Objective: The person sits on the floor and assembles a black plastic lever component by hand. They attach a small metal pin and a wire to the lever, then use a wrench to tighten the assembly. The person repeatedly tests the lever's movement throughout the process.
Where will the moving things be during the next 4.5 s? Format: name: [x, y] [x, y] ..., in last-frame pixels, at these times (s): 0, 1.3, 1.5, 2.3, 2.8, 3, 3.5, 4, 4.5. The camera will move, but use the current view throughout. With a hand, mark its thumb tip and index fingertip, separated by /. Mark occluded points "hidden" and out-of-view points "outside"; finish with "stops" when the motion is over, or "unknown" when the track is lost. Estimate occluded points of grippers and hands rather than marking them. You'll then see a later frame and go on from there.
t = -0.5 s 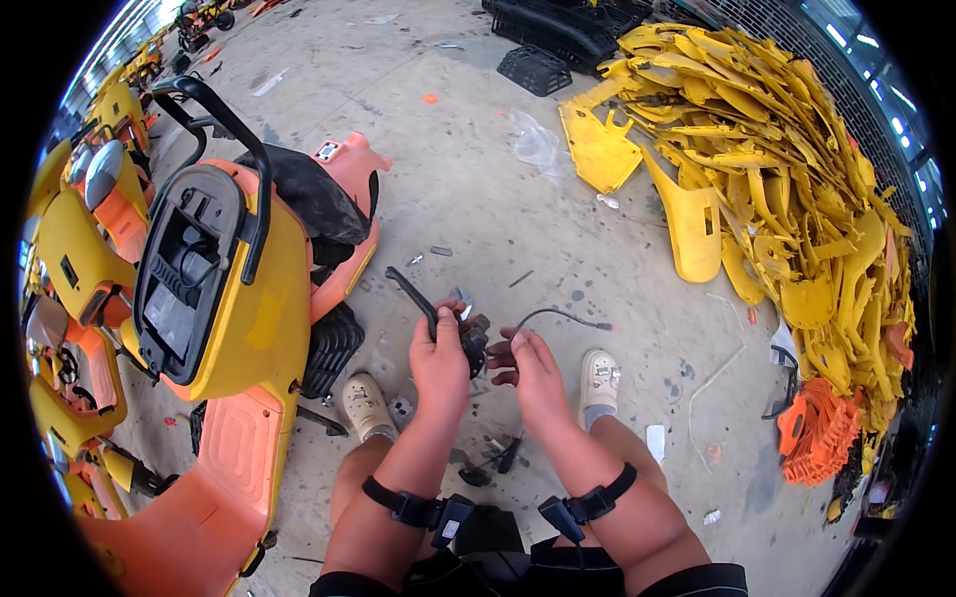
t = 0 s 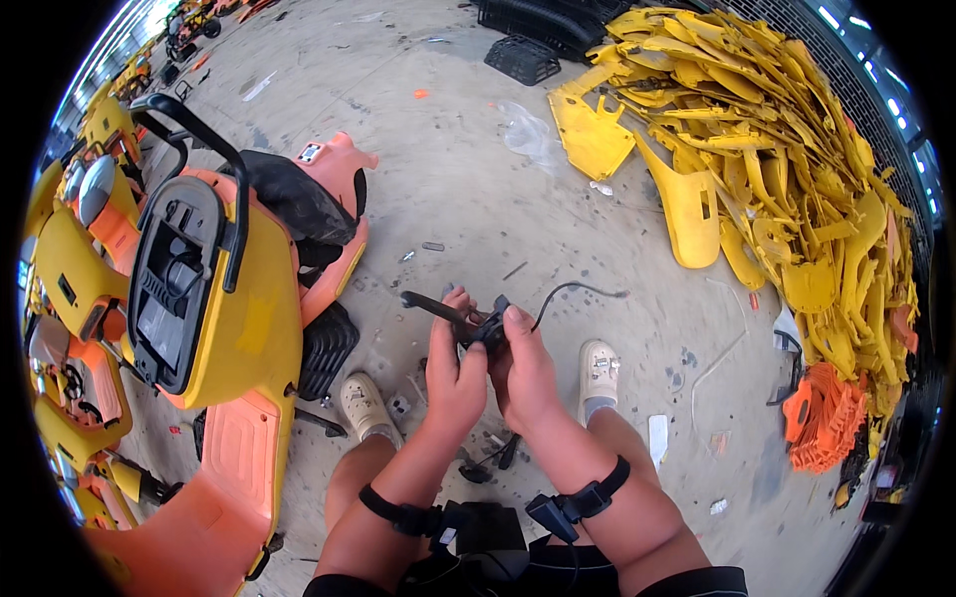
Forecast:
black brake lever with wire: [475, 325] [502, 356] [494, 369] [470, 334] [439, 332] [437, 330] [438, 321] [445, 314] [456, 327]
left hand: [474, 348]/[462, 299] [483, 362]/[485, 336] [498, 370]/[488, 334] [474, 334]/[454, 301] [445, 326]/[429, 299] [436, 324]/[426, 295] [432, 320]/[423, 288] [436, 313]/[428, 284] [448, 326]/[438, 298]
right hand: [513, 312]/[495, 307] [488, 350]/[484, 318] [499, 335]/[475, 316] [488, 336]/[487, 310] [448, 382]/[464, 384] [441, 392]/[452, 380] [437, 393]/[457, 374] [447, 382]/[466, 375] [456, 393]/[477, 388]

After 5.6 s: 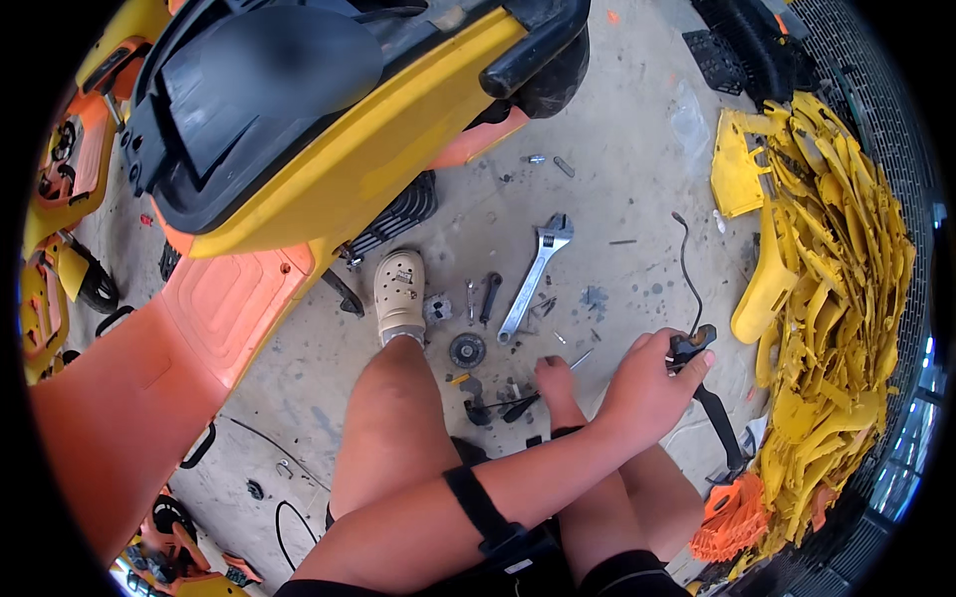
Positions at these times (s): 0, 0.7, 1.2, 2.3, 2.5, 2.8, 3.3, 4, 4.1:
black brake lever with wire: [695, 366] [598, 343] [635, 308] [631, 297] [667, 321] [669, 352] [664, 361] stops
silver adjustable wrench: [535, 275] [537, 268] [589, 247] [687, 415] [694, 445] [702, 452] stops
left hand: [709, 358]/[681, 344] [614, 335]/[586, 331] [655, 294]/[623, 285] [623, 276]/[647, 232] [664, 327]/[677, 255] [672, 364]/[681, 296] [674, 382]/[677, 319] [661, 394]/[678, 331] [661, 393]/[678, 331]
right hand: [541, 358]/[543, 360] [504, 317]/[524, 319] [580, 270]/[576, 275] [673, 386]/[641, 395] [664, 415]/[629, 423] [665, 427]/[635, 436] [656, 434]/[639, 436] stops

